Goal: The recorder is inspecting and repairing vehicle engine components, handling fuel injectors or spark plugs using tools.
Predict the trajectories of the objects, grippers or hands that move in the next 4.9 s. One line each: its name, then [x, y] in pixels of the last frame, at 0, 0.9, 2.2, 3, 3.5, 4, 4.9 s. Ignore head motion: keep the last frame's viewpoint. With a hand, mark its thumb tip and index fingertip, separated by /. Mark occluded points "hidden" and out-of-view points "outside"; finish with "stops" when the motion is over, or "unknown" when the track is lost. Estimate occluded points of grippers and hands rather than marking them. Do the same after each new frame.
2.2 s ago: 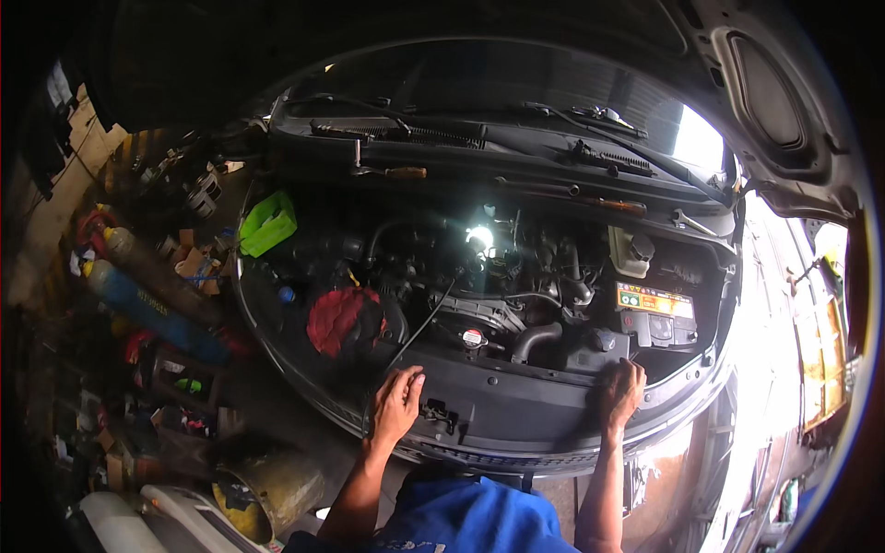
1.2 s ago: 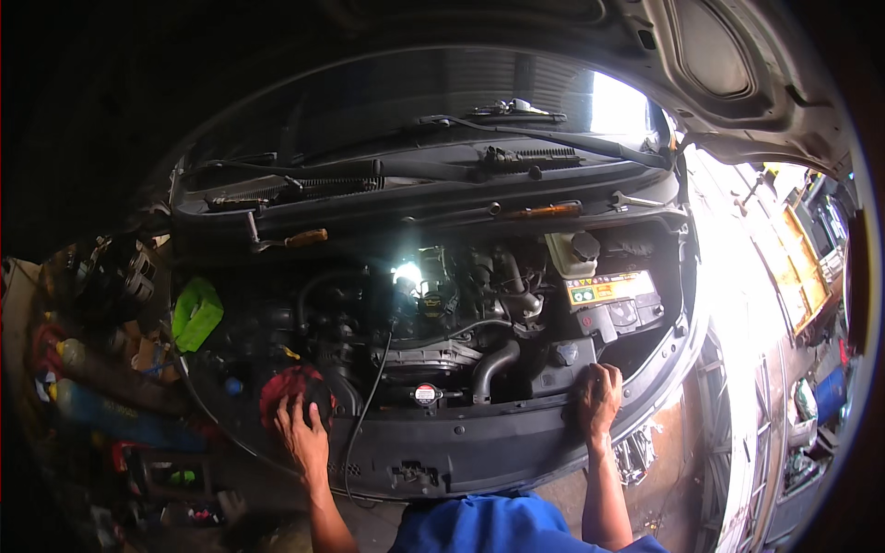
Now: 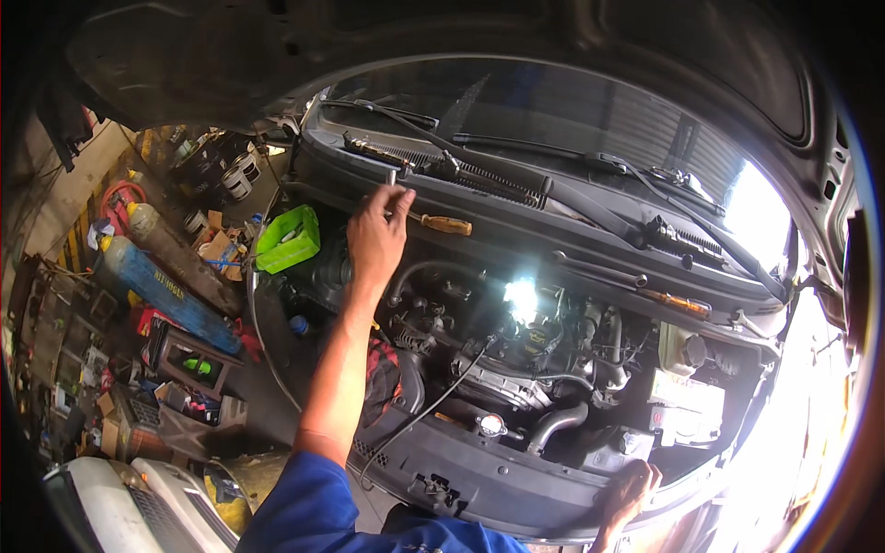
metal fuel injector: [498, 169] [498, 169] [495, 170] [505, 237] [465, 406] [471, 460] [485, 447]
left hand: [410, 193]/[401, 200] [409, 144]/[404, 143] [456, 181]/[443, 169] [461, 234]/[441, 183] [457, 492]/[410, 389] [450, 487]/[454, 467] [475, 411]/[476, 399]
right hand: [632, 473]/[636, 467] [628, 475]/[643, 463] [634, 476]/[639, 467] [620, 430]/[644, 407] [463, 427]/[477, 413] [446, 433]/[449, 413] [486, 420]/[472, 430]

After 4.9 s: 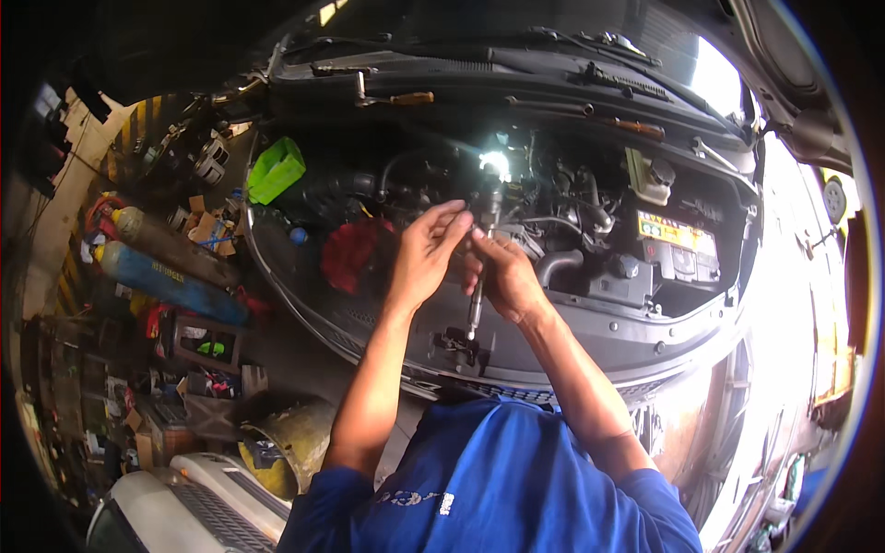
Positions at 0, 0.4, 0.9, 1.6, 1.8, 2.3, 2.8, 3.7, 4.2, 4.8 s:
metal fuel injector: [484, 256] [548, 253] [556, 250] [562, 247] [564, 247] [565, 254] [571, 259] [569, 264] [575, 262] [579, 260]
small white nozzle wrapping: [472, 335] [504, 309] [503, 304] [507, 308] [509, 307] hidden hidden hidden hidden hidden
left hand: [466, 221]/[466, 220] [488, 322]/[492, 308] [497, 314]/[495, 302] [501, 318]/[500, 306] [503, 317]/[497, 303] [494, 313]/[488, 307] [488, 308]/[482, 298] [488, 308]/[484, 302] [491, 307]/[487, 297] [491, 302]/[490, 291]
right hand: [478, 229]/[469, 247] [559, 216]/[553, 231] [574, 219]/[556, 220] [562, 217]/[557, 219] [562, 219]/[559, 220] [553, 237]/[560, 219] [580, 233]/[575, 224] [570, 246]/[572, 224] [592, 242]/[585, 229] [591, 242]/[583, 230]

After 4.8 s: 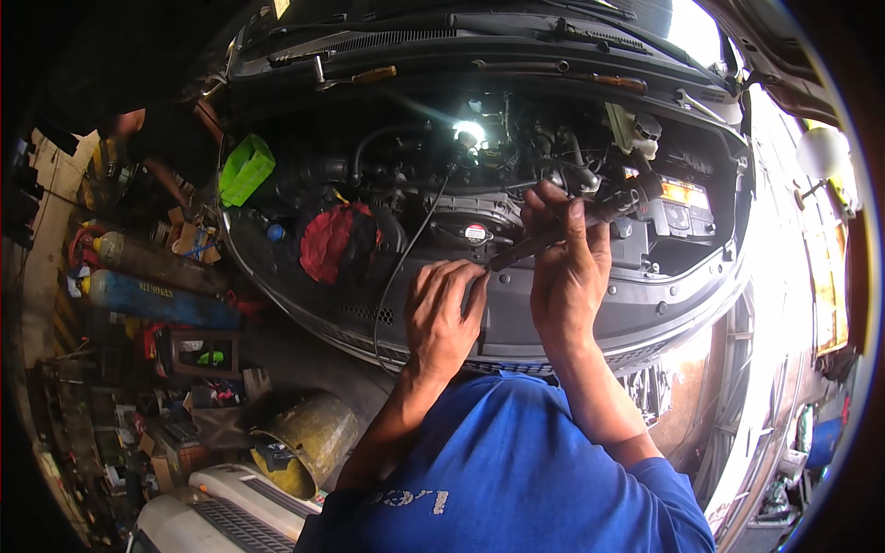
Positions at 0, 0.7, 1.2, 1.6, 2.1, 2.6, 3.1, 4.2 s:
metal fuel injector: [570, 225] [568, 233] [575, 233] [581, 240] [572, 298] [572, 295] [569, 285] [565, 282]
left hand: [479, 279]/[478, 268] [469, 272]/[472, 265] [479, 271]/[481, 262] [475, 261]/[482, 256] [480, 262]/[489, 263] [479, 260]/[487, 258] [483, 263]/[489, 257] [472, 268]/[476, 261]
right hand: [581, 205]/[572, 193] [570, 209]/[558, 200] [606, 211]/[586, 198] [617, 230]/[589, 218] [581, 318]/[563, 307] [585, 315]/[564, 299] [596, 298]/[574, 282] [604, 292]/[578, 276]

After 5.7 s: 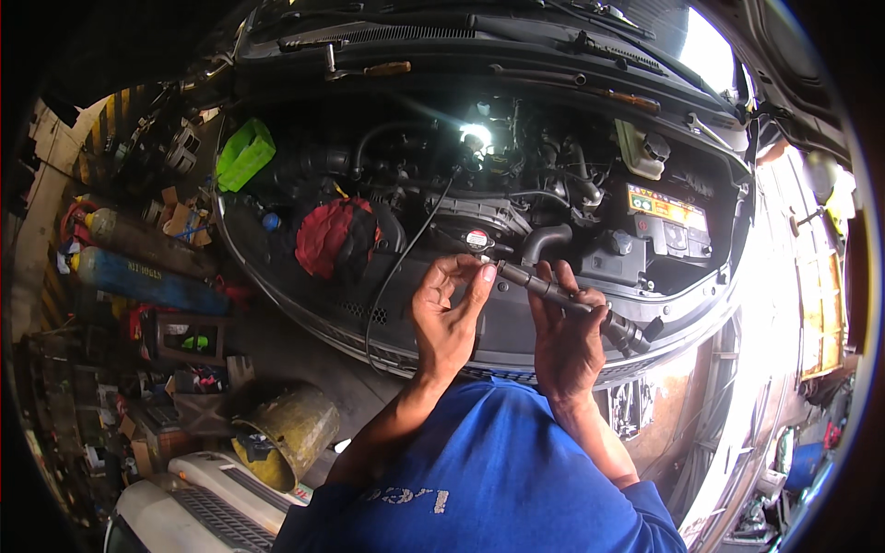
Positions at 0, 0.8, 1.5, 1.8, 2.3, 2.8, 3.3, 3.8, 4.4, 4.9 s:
metal fuel injector: [571, 301] [567, 297] [568, 298] [567, 303] [580, 305] [590, 295] [589, 292] [593, 295] [598, 301] [603, 304]
small white nozzle wrapping: [488, 261] [485, 268] [489, 276] [487, 293] [488, 295] [503, 296] [498, 289] [502, 297] [504, 300] [508, 305]
left hand: [486, 272]/[480, 262] [478, 273]/[472, 264] [474, 283]/[479, 267] [476, 284]/[474, 278] [447, 270]/[467, 262] [490, 319]/[505, 305] [485, 294]/[490, 276] [478, 292]/[494, 279] [498, 296]/[504, 289] [495, 309]/[501, 304]

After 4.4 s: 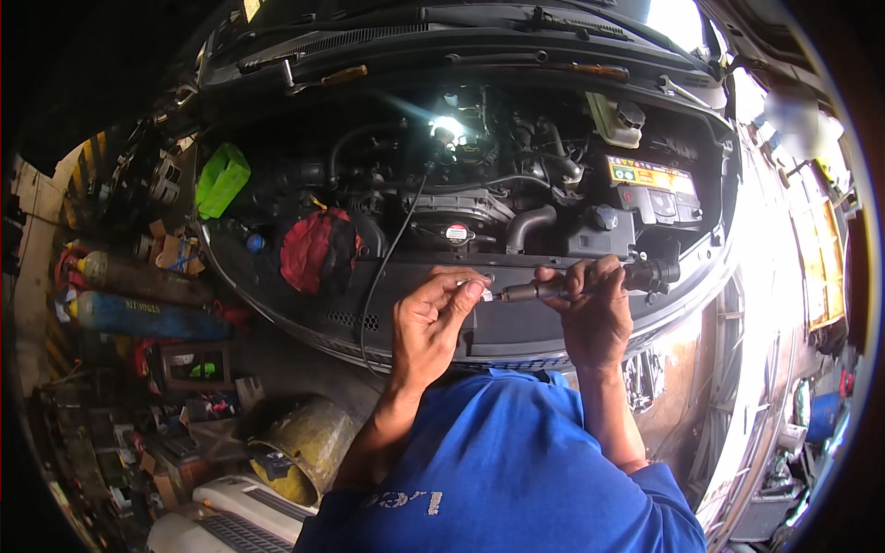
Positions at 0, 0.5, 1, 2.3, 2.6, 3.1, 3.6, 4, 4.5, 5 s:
metal fuel injector: [584, 283] [590, 285] [611, 274] [583, 286] [580, 281] [582, 284] [583, 288] [581, 242] [548, 162] [577, 168]
corded work light: [444, 133] [444, 133] [444, 133] [444, 133] [444, 133] [444, 133] [444, 133] [444, 133] [444, 133] [384, 107]
small white nozzle wrapping: [485, 294] [490, 299] [404, 280] hidden hidden hidden hidden hidden hidden hidden
left hand: [479, 291]/[485, 283] [478, 304]/[482, 299] [422, 283]/[410, 276] [305, 335]/[303, 333] [284, 336]/[294, 339] [296, 357]/[285, 347] [304, 375]/[280, 357] [340, 283]/[329, 267] [445, 169]/[423, 153] [385, 126]/[368, 118]
right hand: [626, 271]/[594, 280] [634, 274]/[601, 282] [662, 257]/[634, 261] [610, 269]/[586, 281] [607, 265]/[582, 276] [612, 263]/[588, 279] [617, 262]/[591, 281] [614, 214]/[591, 230] [582, 132]/[563, 147] [616, 137]/[598, 148]

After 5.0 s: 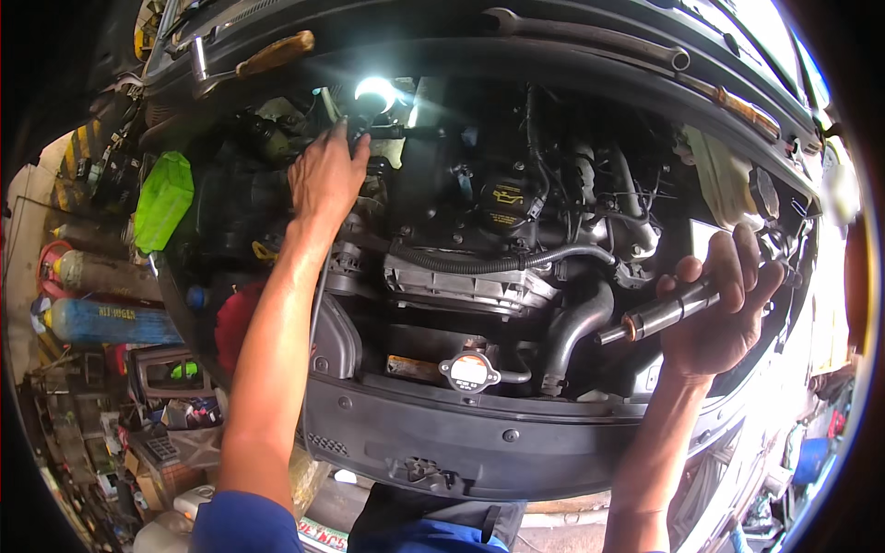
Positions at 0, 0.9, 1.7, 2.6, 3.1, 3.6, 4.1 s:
metal fuel injector: [698, 297] [734, 261] [715, 242] [525, 310] [472, 274] [551, 235] [608, 193]
corded work light: [369, 102] [373, 107] [373, 107] [373, 107] [373, 107] [373, 107] [389, 107]
left hand: [367, 136]/[343, 121] [493, 73]/[485, 57] [263, 503]/[239, 488] [513, 330]/[494, 301] [431, 295]/[420, 268] [455, 216]/[431, 145] [383, 147]/[362, 132]
right hand: [772, 263]/[748, 284] [790, 264]/[777, 251] [762, 231]/[735, 237] [572, 281]/[517, 276] [593, 247]/[514, 247] [656, 231]/[597, 228] [678, 222]/[656, 208]

